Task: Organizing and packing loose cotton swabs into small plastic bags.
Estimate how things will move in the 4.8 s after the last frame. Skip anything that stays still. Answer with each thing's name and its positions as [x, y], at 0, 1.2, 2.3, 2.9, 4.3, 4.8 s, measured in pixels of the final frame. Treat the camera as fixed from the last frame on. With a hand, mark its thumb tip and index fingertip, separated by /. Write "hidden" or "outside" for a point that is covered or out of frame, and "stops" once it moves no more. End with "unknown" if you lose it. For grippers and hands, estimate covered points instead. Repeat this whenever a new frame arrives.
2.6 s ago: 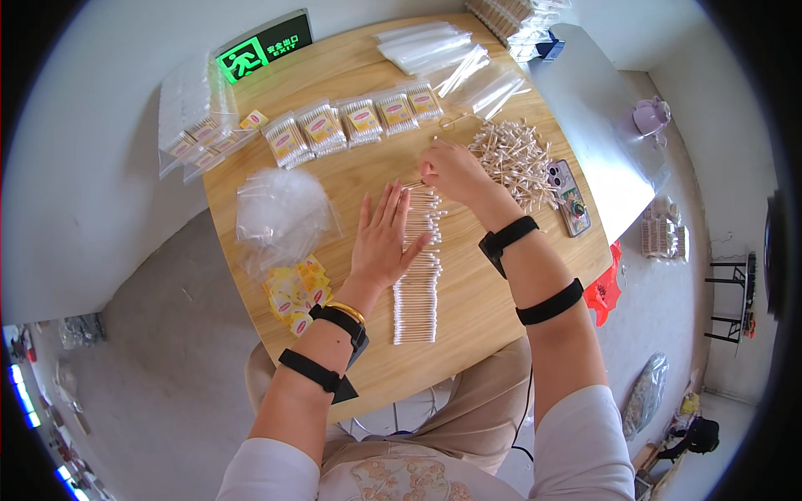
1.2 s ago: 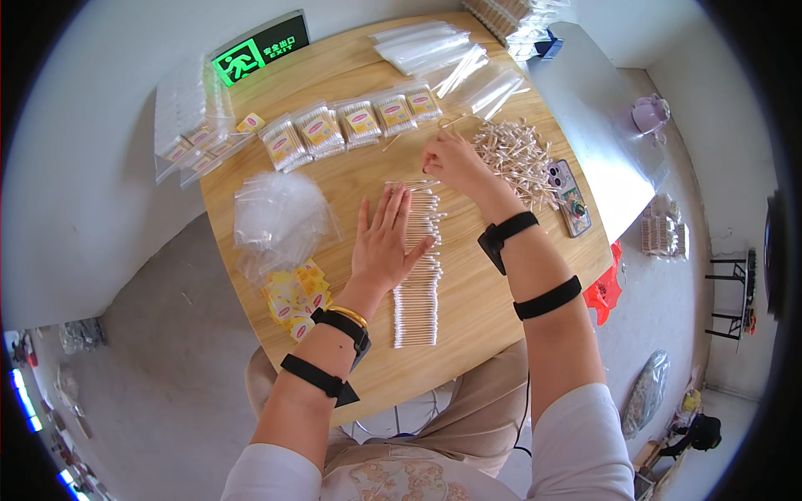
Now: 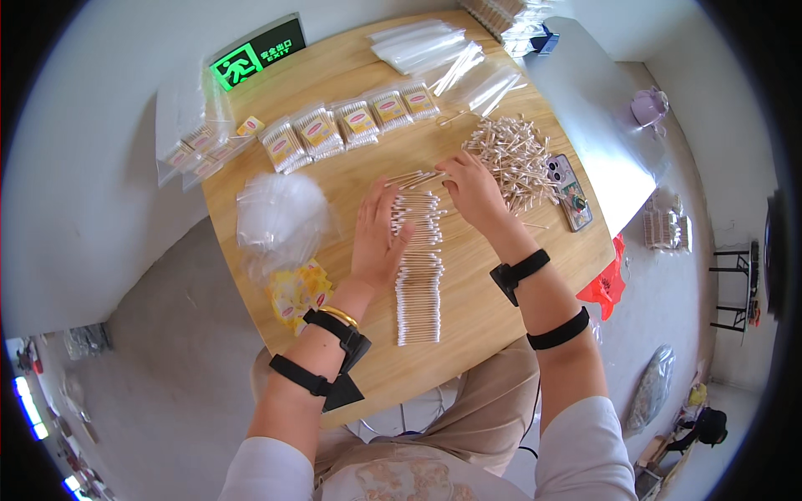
left hand: [415, 224]/[394, 187] [398, 215]/[397, 184] [422, 199]/[420, 159] [399, 169]/[385, 140] [443, 238]/[420, 182] unknown
right hand: [446, 180]/[440, 173] [424, 193]/[428, 189] [463, 222]/[461, 214] [446, 190]/[451, 162] [486, 253]/[480, 223] [486, 275]/[480, 245]

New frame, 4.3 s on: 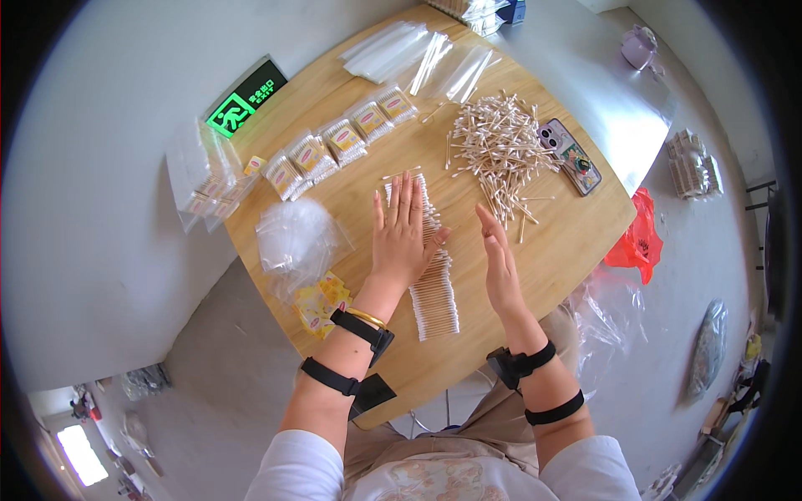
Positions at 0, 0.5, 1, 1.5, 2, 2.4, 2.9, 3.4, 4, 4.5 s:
small clear plastic bag: hidden hidden hidden hidden hidden hidden [300, 272] [341, 396] [337, 410] [336, 410]
right hand: [488, 237]/[479, 209] [493, 259]/[484, 230] [458, 198]/[458, 171] [440, 209]/[437, 175] [480, 283]/[483, 254] [454, 345]/[452, 333] [482, 353]/[479, 342] [454, 337]/[442, 315] stops

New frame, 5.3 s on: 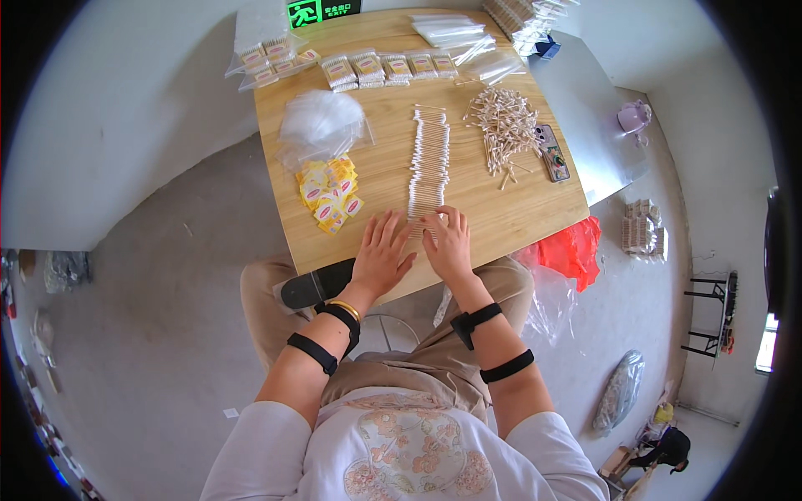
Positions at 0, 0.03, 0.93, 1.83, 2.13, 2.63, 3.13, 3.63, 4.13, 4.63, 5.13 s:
small bunch of cotton swabs: hidden hidden [421, 225] [423, 238] [419, 236] [410, 234] [371, 256] [346, 270] stops
yellow paper label: hidden hidden hidden hidden hidden hidden hidden [321, 207] [320, 255] [339, 264] [343, 267]
left hand: [413, 255]/[411, 224] [413, 255]/[411, 223] [414, 255]/[409, 221] [414, 247]/[411, 216] [409, 244]/[395, 206] [408, 250]/[393, 208] [300, 259]/[293, 249] [323, 211]/[307, 208] [321, 247]/[326, 240] [343, 253]/[337, 242] [317, 253]/[307, 261]
right hand: [427, 235]/[425, 219] [427, 234]/[425, 219] [430, 225]/[425, 212] [438, 245]/[445, 220] [413, 255]/[437, 221] [398, 251]/[423, 219] [360, 273]/[381, 231] [338, 290]/[352, 245] [338, 288]/[352, 244] unknown

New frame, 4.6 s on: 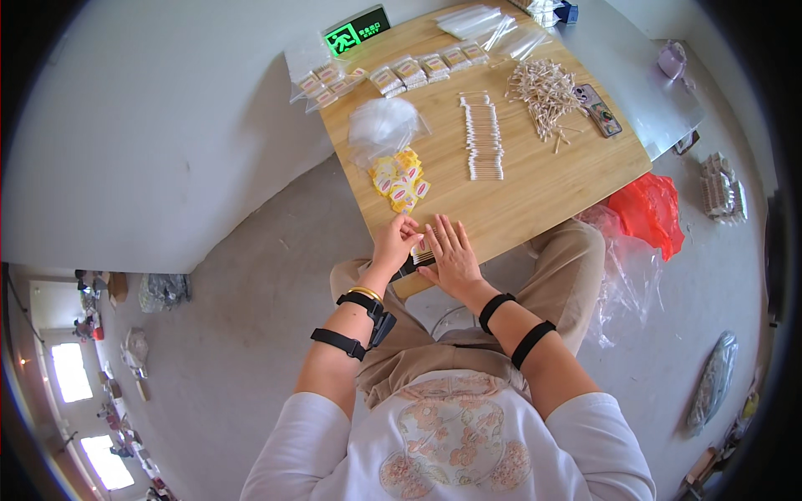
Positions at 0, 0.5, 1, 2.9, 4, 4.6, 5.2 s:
small bunch of cotton swabs: [423, 249] [424, 249] [423, 250] [387, 266] stops
yellow paper label: [417, 245] [420, 247] [419, 246] [384, 267] stops
left hand: [421, 237]/[415, 227] [396, 238]/[389, 247] [397, 260]/[390, 263] [371, 258]/[383, 268] [477, 202]/[472, 179] [484, 204]/[479, 180] [485, 206]/[479, 181]

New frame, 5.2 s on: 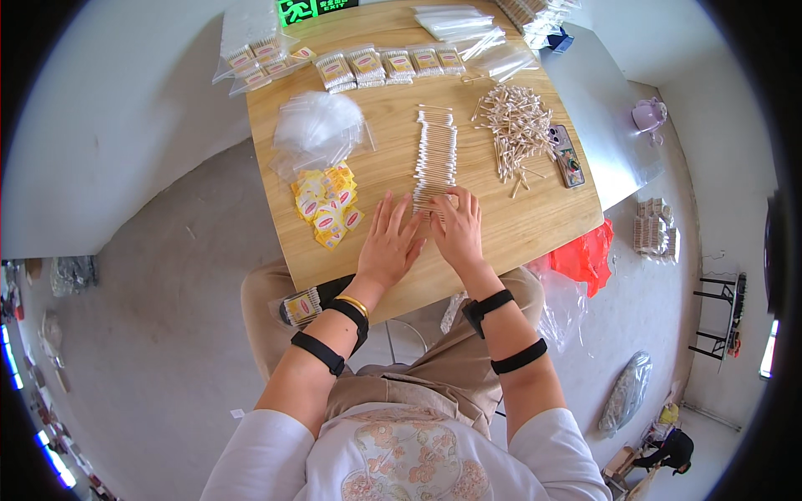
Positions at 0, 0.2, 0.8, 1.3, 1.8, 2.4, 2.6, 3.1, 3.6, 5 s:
small bunch of cotton swabs: hidden hidden hidden [427, 210] [425, 219] [428, 226] [422, 226] [416, 226] [416, 226] [423, 224]
right hand: [435, 217]/[434, 202] [436, 217]/[434, 202] [441, 210]/[437, 200] [443, 202]/[437, 194] [441, 207]/[434, 201] [456, 224]/[452, 206] [423, 245]/[432, 210] [411, 246]/[432, 207] [409, 245]/[431, 207] [432, 247]/[435, 242]

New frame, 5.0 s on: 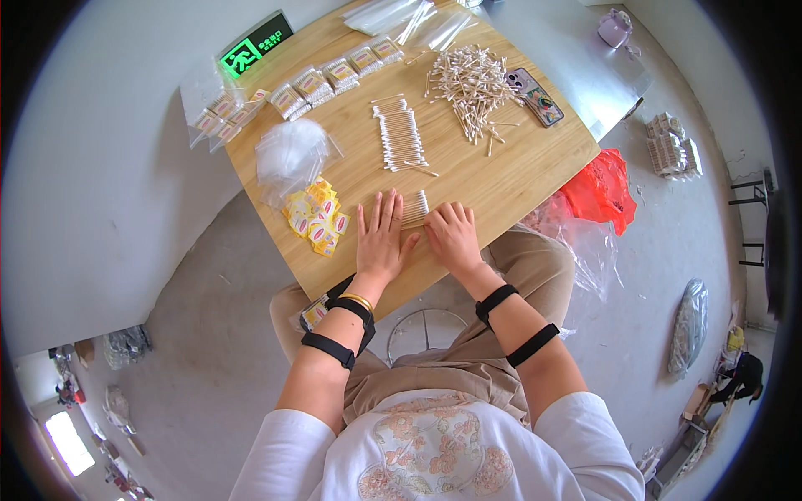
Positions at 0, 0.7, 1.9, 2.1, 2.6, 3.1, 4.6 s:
small bunch of cotton swabs: [412, 209] [414, 212] [407, 217] [393, 234] [344, 299] [334, 304] [319, 312]
left hand: [421, 235]/[398, 195] [418, 233]/[399, 194] [373, 237]/[349, 209] [293, 296]/[285, 288] [303, 289]/[322, 302] [298, 294]/[318, 303] [387, 231]/[387, 229]
right hand: [427, 228]/[428, 222] [428, 240]/[434, 203] [401, 236]/[416, 192] [392, 248]/[402, 201] [358, 310]/[351, 264] [353, 306]/[352, 259] [438, 174]/[441, 167]

